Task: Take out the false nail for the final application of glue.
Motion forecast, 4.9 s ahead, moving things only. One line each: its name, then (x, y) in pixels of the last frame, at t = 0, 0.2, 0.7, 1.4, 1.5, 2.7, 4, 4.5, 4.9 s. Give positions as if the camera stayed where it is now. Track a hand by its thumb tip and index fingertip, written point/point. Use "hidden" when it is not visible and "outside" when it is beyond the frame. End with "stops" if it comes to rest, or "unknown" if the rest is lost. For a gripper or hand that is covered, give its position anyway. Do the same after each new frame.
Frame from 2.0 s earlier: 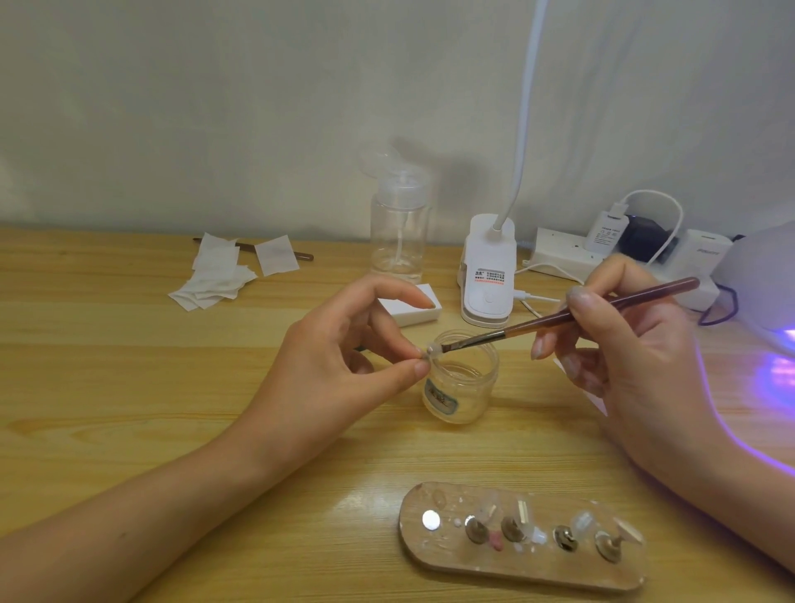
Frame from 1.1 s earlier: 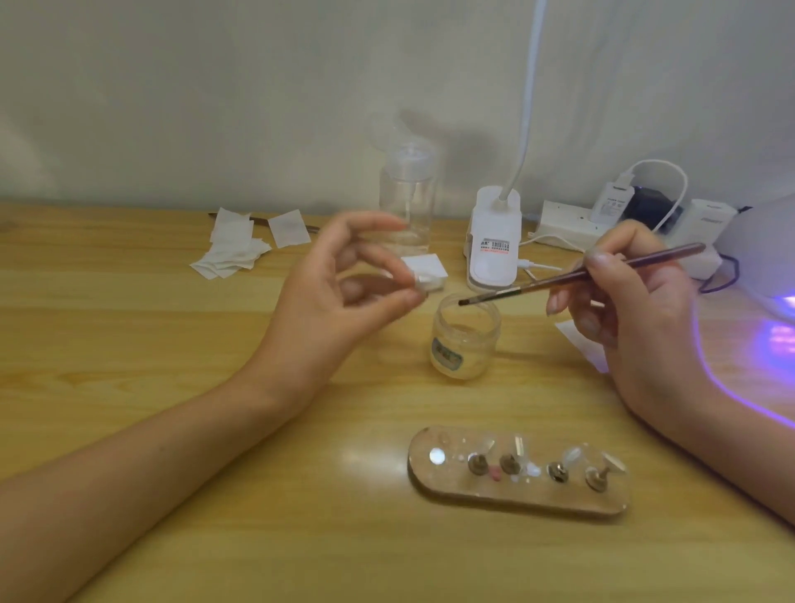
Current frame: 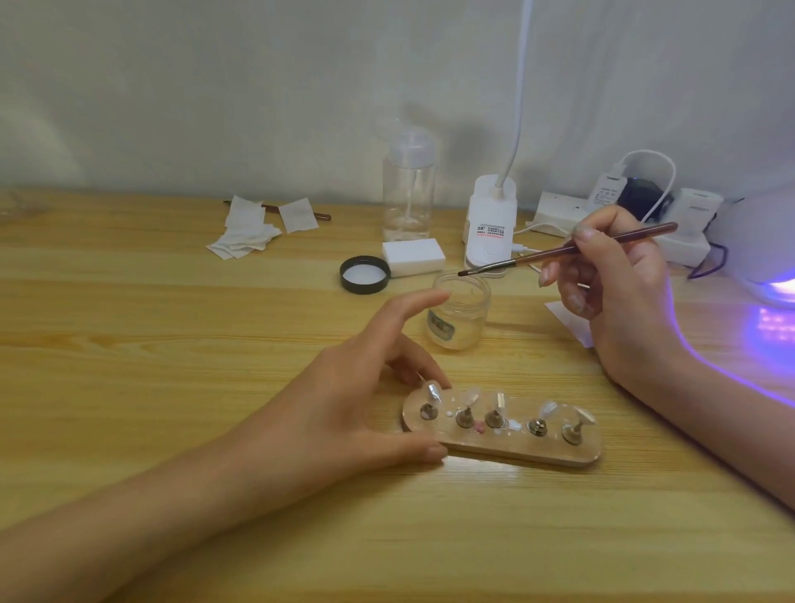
brown-handled nail brush: (568, 250) (570, 249) (566, 251) (566, 253) (564, 253) (555, 252) (546, 254) (538, 258) (537, 258)
false nail on metal peg: (466, 412) (466, 412) (420, 392) (434, 338) (436, 330) (421, 272) (435, 281) stops
oval wooden nail stand base: (501, 428) (466, 417) (457, 415) stops
left hand: (461, 458)/(458, 288) (421, 443)/(426, 286) (447, 412)/(454, 291) (455, 335)/(496, 282) (453, 311)/(485, 243) (424, 282)/(413, 202) (429, 280)/(420, 206) (429, 281)/(422, 210) (429, 282)/(419, 215)
right hand: (577, 225)/(582, 243) (582, 224)/(584, 242) (577, 225)/(580, 245) (582, 229)/(585, 246) (582, 229)/(582, 247) (568, 228)/(576, 253) (557, 231)/(568, 252) (547, 234)/(563, 255) (546, 234)/(563, 256)

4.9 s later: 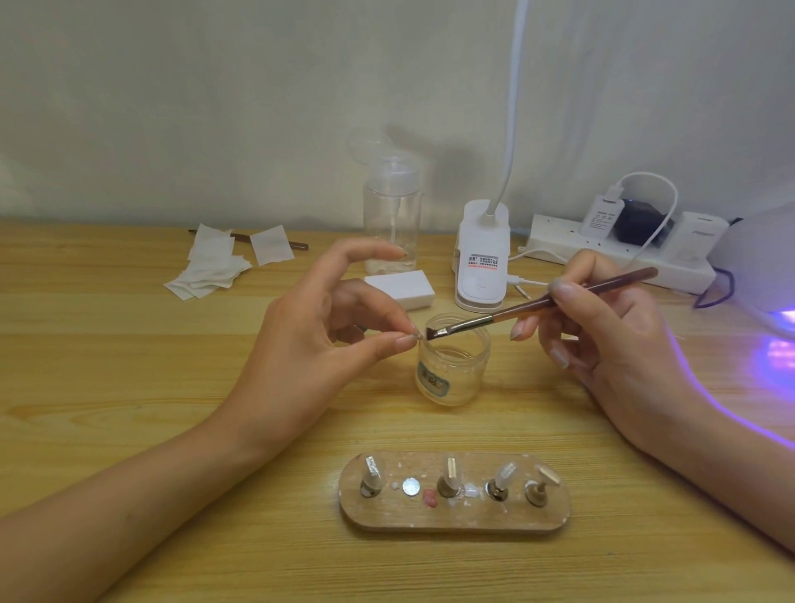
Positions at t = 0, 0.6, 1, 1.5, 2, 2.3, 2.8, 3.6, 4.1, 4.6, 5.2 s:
brown-handled nail brush: (542, 302) (546, 300) (563, 289) (531, 293) (524, 300) (548, 296) (550, 293) (548, 295) (551, 302) (557, 294) (549, 303)
left hand: (417, 331)/(403, 252) (418, 332)/(404, 257) (420, 337)/(405, 253) (419, 339)/(408, 258) (417, 340)/(409, 263) (418, 340)/(411, 263) (420, 340)/(415, 264) (419, 341)/(417, 267) (419, 340)/(417, 267) (417, 339)/(412, 263) (417, 335)/(413, 259)
right hand: (551, 274)/(572, 301) (559, 271)/(573, 296) (577, 261)/(583, 283) (547, 274)/(555, 284) (538, 281)/(547, 298) (548, 272)/(569, 294) (558, 274)/(567, 292) (554, 275)/(567, 295) (544, 279)/(561, 298) (556, 273)/(572, 293) (546, 282)/(559, 301)

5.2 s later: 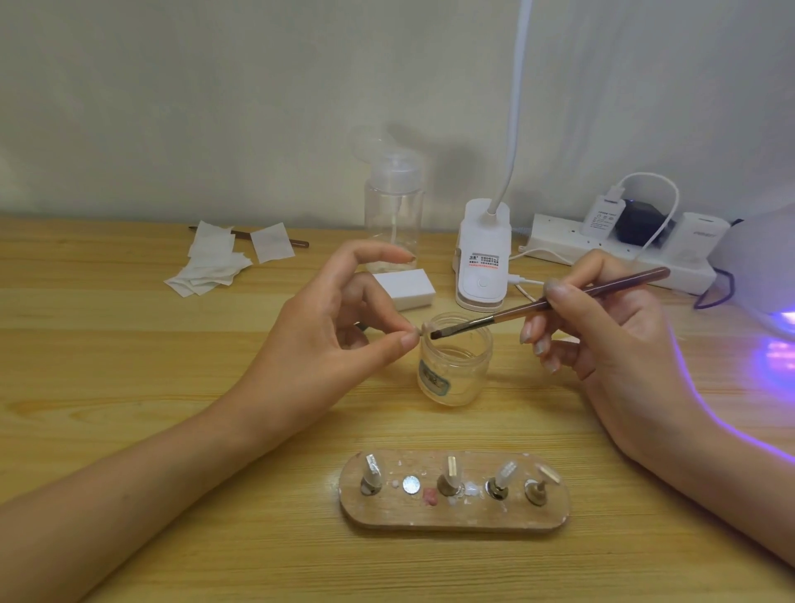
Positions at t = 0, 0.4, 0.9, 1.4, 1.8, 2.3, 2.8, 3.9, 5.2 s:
brown-handled nail brush: (550, 302) (552, 302) (553, 297) (548, 299) (549, 302) (546, 304) (558, 299) (561, 299) (578, 294)
left hand: (418, 333)/(414, 257) (420, 330)/(415, 256) (423, 329)/(418, 225) (422, 329)/(421, 223) (423, 327)/(425, 229) (424, 326)/(428, 233) (424, 327)/(427, 236) (424, 331)/(424, 245) (422, 334)/(421, 253)
right hand: (547, 282)/(560, 301) (551, 276)/(568, 296) (561, 272)/(577, 297) (550, 270)/(568, 297) (556, 273)/(577, 299) (557, 277)/(569, 299) (559, 274)/(579, 300) (558, 264)/(579, 295) (585, 269)/(603, 298)

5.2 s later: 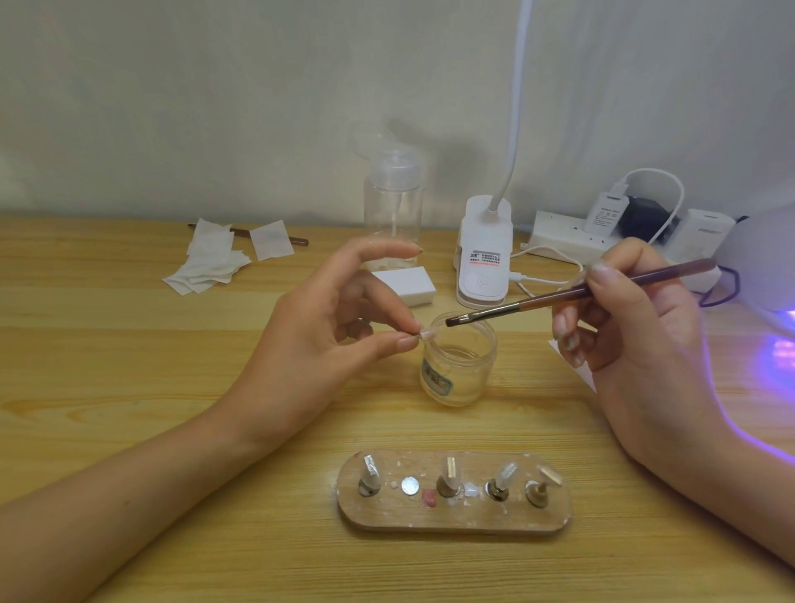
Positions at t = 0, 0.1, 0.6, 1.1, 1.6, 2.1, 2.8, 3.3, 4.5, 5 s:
brown-handled nail brush: (580, 292) (581, 290) (569, 294) (562, 295) (562, 295) (568, 290) (571, 297) (580, 291) stops
false nail on metal peg: (426, 333) (426, 332) (430, 333) (427, 334) (428, 333) (429, 332) (428, 333) (352, 113) (414, 474) (412, 477)
false nail on metal peg: (448, 479) (448, 479) (448, 479) (448, 479) (448, 479) (448, 479) (448, 479) (448, 479) (448, 479) (459, 492)
left hand: (421, 333)/(420, 251) (421, 332)/(420, 250) (423, 333)/(421, 255) (420, 331)/(421, 257) (420, 330)/(421, 256) (419, 330)/(421, 256) (422, 334)/(415, 253) (359, 161)/(292, 23) (427, 482)/(428, 333) (459, 475)/(521, 361)
right hand: (587, 267)/(606, 296) (588, 258)/(603, 293) (571, 264)/(588, 293) (565, 258)/(584, 292) (563, 260)/(576, 291) (574, 263)/(586, 291) (570, 266)/(584, 292) (585, 262)/(599, 285) stops

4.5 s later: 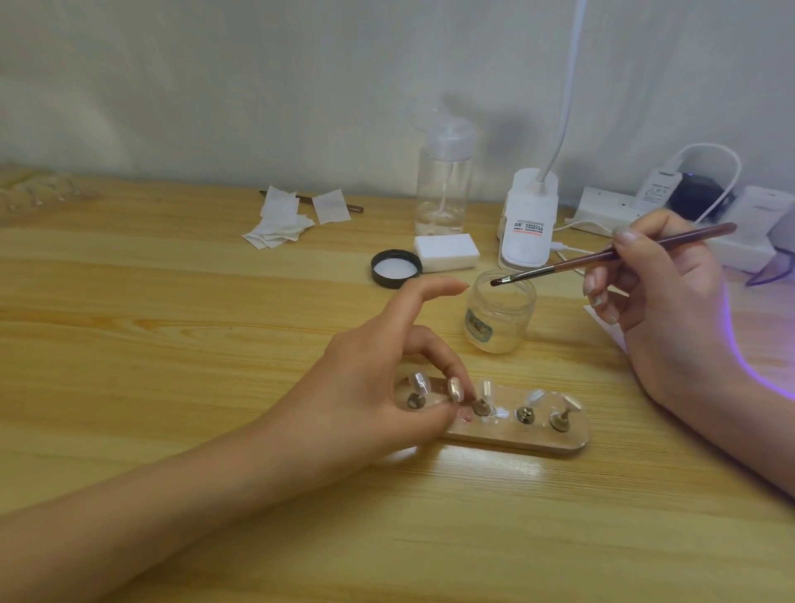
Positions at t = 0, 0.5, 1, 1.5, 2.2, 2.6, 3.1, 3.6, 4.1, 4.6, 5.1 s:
brown-handled nail brush: (612, 255) (616, 252) (619, 251) (615, 247) (580, 255) (583, 256) (584, 260) (582, 259) (593, 255) stops
false nail on metal peg: (483, 400) (492, 409) (458, 259) (454, 267) (473, 287) stops
left hand: (465, 403)/(474, 279) (493, 397)/(554, 298) (479, 263)/(463, 137) (461, 271)/(451, 203) (469, 286)/(467, 211) (471, 284)/(471, 214) (472, 283)/(474, 217) (473, 284)/(477, 220) (475, 296)/(470, 226) (481, 299)/(472, 227) (481, 298)/(472, 226)
right hand: (616, 226)/(633, 246) (621, 225)/(635, 245) (628, 223)/(642, 242) (629, 227)/(638, 245) (599, 229)/(607, 257) (599, 229)/(614, 254) (596, 229)/(615, 255) (595, 230)/(611, 256) (600, 224)/(620, 252) (594, 230)/(618, 255) (605, 226)/(622, 253)

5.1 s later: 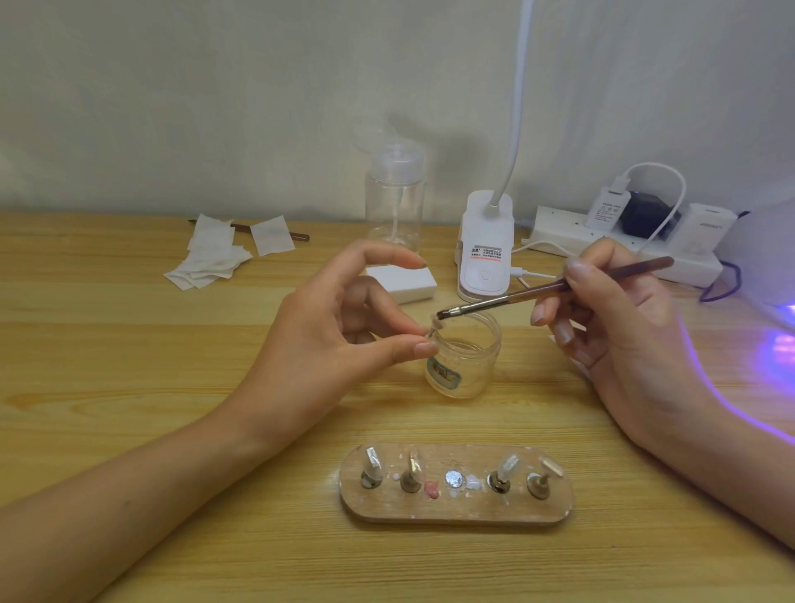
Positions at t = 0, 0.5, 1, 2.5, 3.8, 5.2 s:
left hand: (440, 345)/(425, 261) (440, 344)/(424, 262) (442, 343)/(426, 263) (434, 322)/(436, 256) (442, 333)/(429, 269) (444, 334)/(430, 266)

